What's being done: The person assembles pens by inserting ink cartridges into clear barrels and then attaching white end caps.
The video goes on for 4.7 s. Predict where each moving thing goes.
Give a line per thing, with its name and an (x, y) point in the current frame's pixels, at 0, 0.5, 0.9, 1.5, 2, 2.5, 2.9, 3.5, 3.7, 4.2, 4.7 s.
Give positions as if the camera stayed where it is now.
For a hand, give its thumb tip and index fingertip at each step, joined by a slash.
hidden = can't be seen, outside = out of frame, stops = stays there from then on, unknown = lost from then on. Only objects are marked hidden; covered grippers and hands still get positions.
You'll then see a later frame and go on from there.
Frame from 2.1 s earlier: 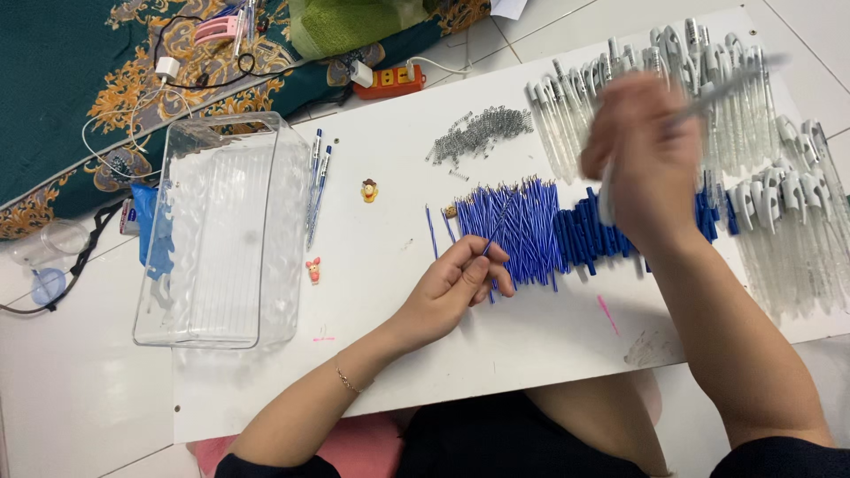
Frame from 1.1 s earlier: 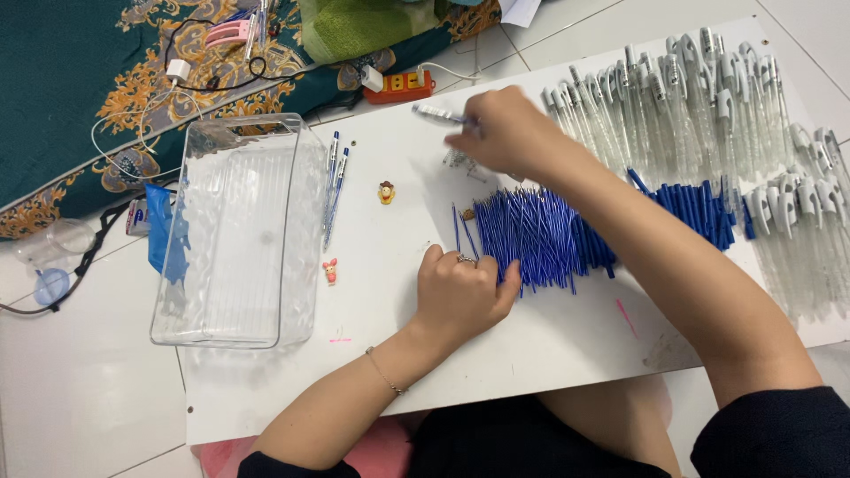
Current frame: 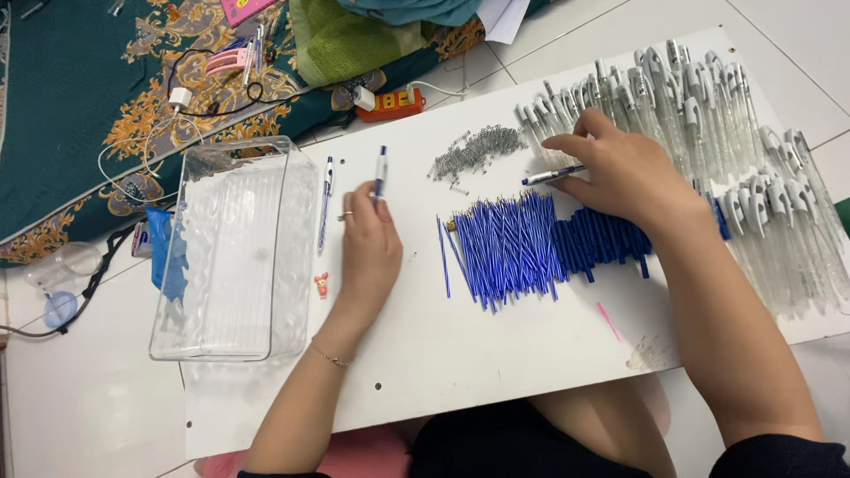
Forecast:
blue and white pen: (558, 174) (621, 148) (550, 252) (595, 228) (586, 184) (575, 195) (561, 189) (510, 298) (557, 233) (636, 143) (600, 160)
clear pen with white clip: (380, 183) (440, 223) (455, 245) (460, 231) (477, 244) (452, 251) (452, 245) (436, 253) (478, 229) (547, 163) hidden
thin blue ink cartridge: hidden hidden hidden hidden hidden hidden hidden hidden hidden (492, 245) (503, 219)
dark blue pen plunger: (384, 150) (431, 170) (440, 194) (468, 192) (501, 211) hidden hidden hidden hidden hidden hidden
left hand: (373, 205)/(373, 186) (437, 227)/(451, 214) (453, 252)/(468, 239) (457, 250)/(471, 242) (462, 258)/(487, 253) (440, 264)/(472, 223) (443, 252)/(472, 218) (408, 228)/(401, 200) (429, 230)/(437, 221) (475, 256)/(491, 261) (483, 260)/(495, 268)
right hand: (557, 184)/(555, 150) (586, 140)/(542, 190) (470, 247)/(471, 247) (522, 189)/(500, 215) (501, 186)/(494, 200) (572, 223)/(609, 225) (563, 231)/(590, 223) (489, 285)/(437, 266) (491, 245)/(476, 228) (555, 147)/(551, 145) (519, 165)/(520, 181)

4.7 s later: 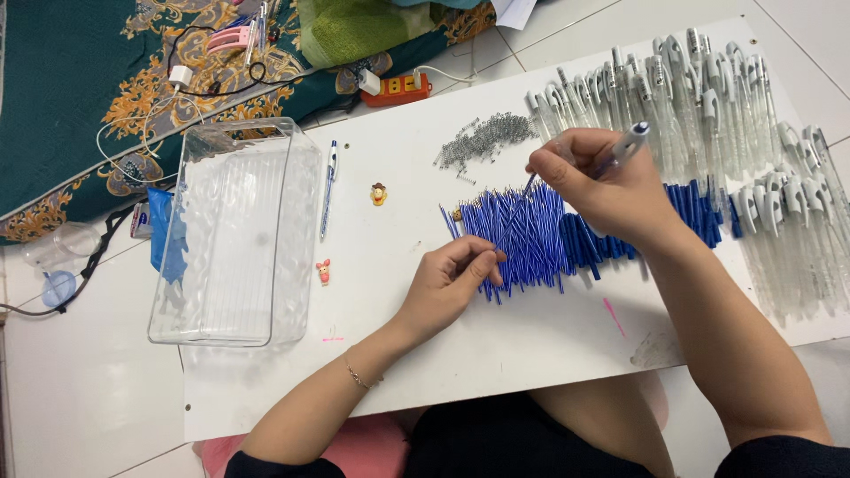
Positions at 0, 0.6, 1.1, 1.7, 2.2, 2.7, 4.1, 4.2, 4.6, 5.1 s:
blue and white pen: (622, 150) (510, 110) (492, 86) (617, 121) (584, 157) (579, 173) (585, 153) (586, 170) (655, 136) (636, 167)
clear pen with white clip: (328, 190) (328, 190) (328, 190) (351, 168) (447, 176) (451, 199) (487, 222) (485, 229) (472, 248) (462, 245)
thin blue ink cartridge: (515, 210) (450, 236) (451, 233) (460, 247) (460, 247) hidden hidden hidden hidden hidden
dark blue pen plunger: hidden hidden hidden (355, 142) (463, 139) (444, 151) (514, 184) (510, 198) (548, 172) hidden
left hand: (493, 251)/(505, 259) (482, 268)/(471, 285) (499, 265)/(474, 275) (340, 214)/(342, 196) (438, 211)/(445, 206) (451, 222)/(466, 207) (467, 237)/(487, 225) (467, 233)/(498, 235) (467, 239)/(498, 255) (457, 225)/(450, 172)
right hand: (535, 154)/(536, 170) (481, 128)/(495, 139) (486, 107)/(484, 111) (596, 95)/(590, 82) (598, 163)/(573, 140) (538, 184)/(516, 180) (519, 154)/(505, 169) (509, 171)/(505, 184) (569, 150)/(561, 153) (632, 205)/(639, 215)

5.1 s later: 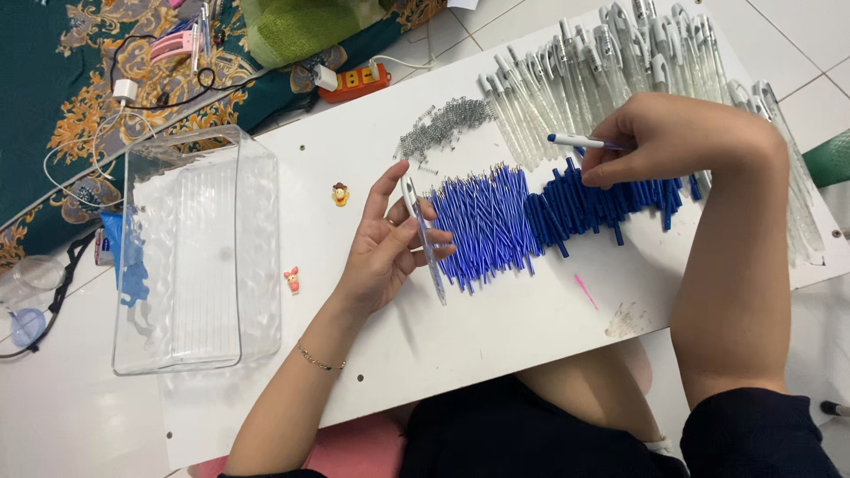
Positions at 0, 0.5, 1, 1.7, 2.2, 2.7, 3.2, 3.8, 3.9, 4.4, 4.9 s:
blue and white pen: (587, 142) (573, 129) (551, 101) (505, 145) (498, 156) (404, 110) (456, 37) (538, 141) (537, 142) (574, 167) (647, 268)
clear pen with white clip: (424, 239) (440, 214) (478, 168) (512, 217) (523, 226) (412, 98) (459, 30) hidden hidden hidden hidden
thin blue ink cartridge: hidden hidden (447, 220) (452, 216) (465, 223) (417, 222) (419, 220) hidden hidden hidden hidden
left hand: (416, 220)/(404, 165) (413, 221)/(394, 200) (434, 228)/(456, 231) (451, 242)/(464, 242) (471, 256)/(469, 267) (436, 246)/(426, 270) (453, 242)/(432, 268) (453, 241)/(434, 268) (453, 243)/(435, 268) (445, 238)/(428, 255) (447, 241)/(439, 232)
right hand: (587, 180)/(595, 190) (554, 176)/(542, 164) (498, 142)/(501, 147) (464, 178)/(468, 178) (479, 200)/(481, 200) (436, 128)/(454, 127) (465, 55)/(494, 82) (542, 124)/(538, 114) (538, 133)/(538, 122) (585, 171)/(574, 149) (646, 272)/(646, 258)

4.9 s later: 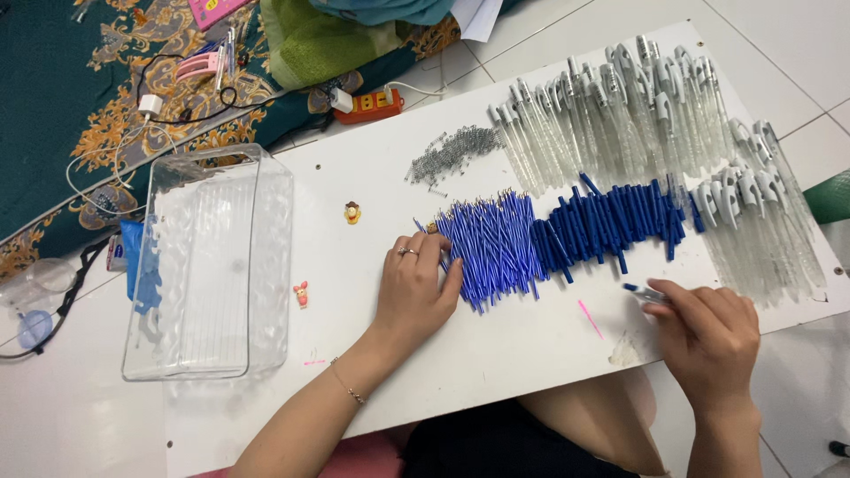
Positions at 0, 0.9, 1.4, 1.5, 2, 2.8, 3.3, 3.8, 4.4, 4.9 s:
blue and white pen: (651, 295) (654, 281) (638, 279) (638, 280) (641, 282) (643, 282) (660, 285) stops
left hand: (454, 260)/(446, 251) (426, 242)/(456, 237) (497, 294)/(516, 243) (495, 294)/(515, 244) (482, 299)/(501, 248) (484, 292)/(497, 243) (483, 291)/(496, 243) (484, 291)/(497, 244) (347, 297)/(317, 232) (170, 351)/(102, 330)
right hand: (650, 299)/(650, 285) (655, 299)/(647, 294) (658, 308)/(644, 307) (656, 307)/(645, 306) (654, 308)/(645, 307) (661, 304)/(654, 304) (731, 300)/(744, 364) (551, 347)/(619, 356) (556, 344)/(606, 351) (568, 354)/(612, 352)

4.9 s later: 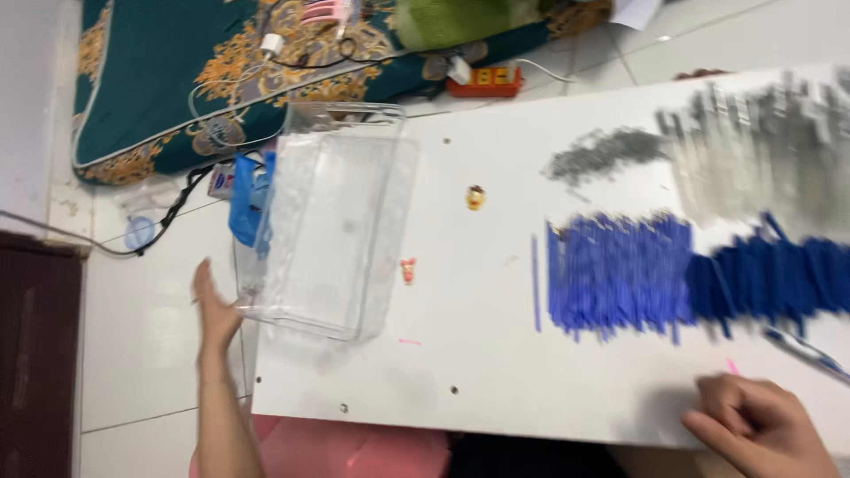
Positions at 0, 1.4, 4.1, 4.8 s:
blue plastic bag: (251, 202) outside outside (141, 431)
left hand: (258, 287)/(206, 254) outside outside outside
right hand: (687, 415)/(751, 432) (660, 413)/(710, 432) outside (702, 439)/(692, 416)

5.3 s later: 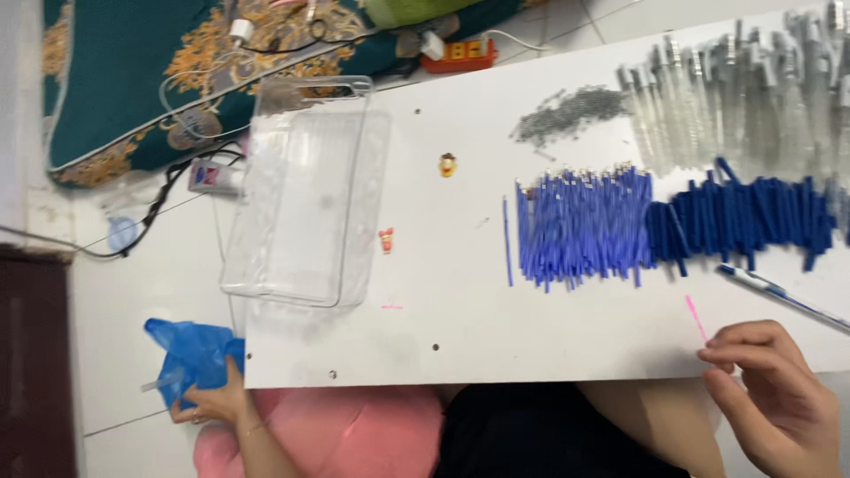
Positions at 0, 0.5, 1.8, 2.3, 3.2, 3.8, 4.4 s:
thin blue ink cartridge: hidden hidden hidden hidden (613, 162) (602, 150) (595, 156)
small metal spring: hidden hidden hidden (507, 138) (507, 126) (515, 127) (567, 151)
left hand: (226, 347)/(189, 380) (94, 376)/(92, 378) (512, 138)/(511, 128) (503, 144)/(503, 136) (505, 130)/(508, 123) (510, 118)/(518, 116) (563, 150)/(578, 147)
right hand: (713, 373)/(706, 353) (733, 234)/(732, 225) (647, 189)/(648, 180) (605, 214)/(620, 211) (625, 182)/(623, 185) (621, 173)/(617, 169) (620, 153)/(621, 156)

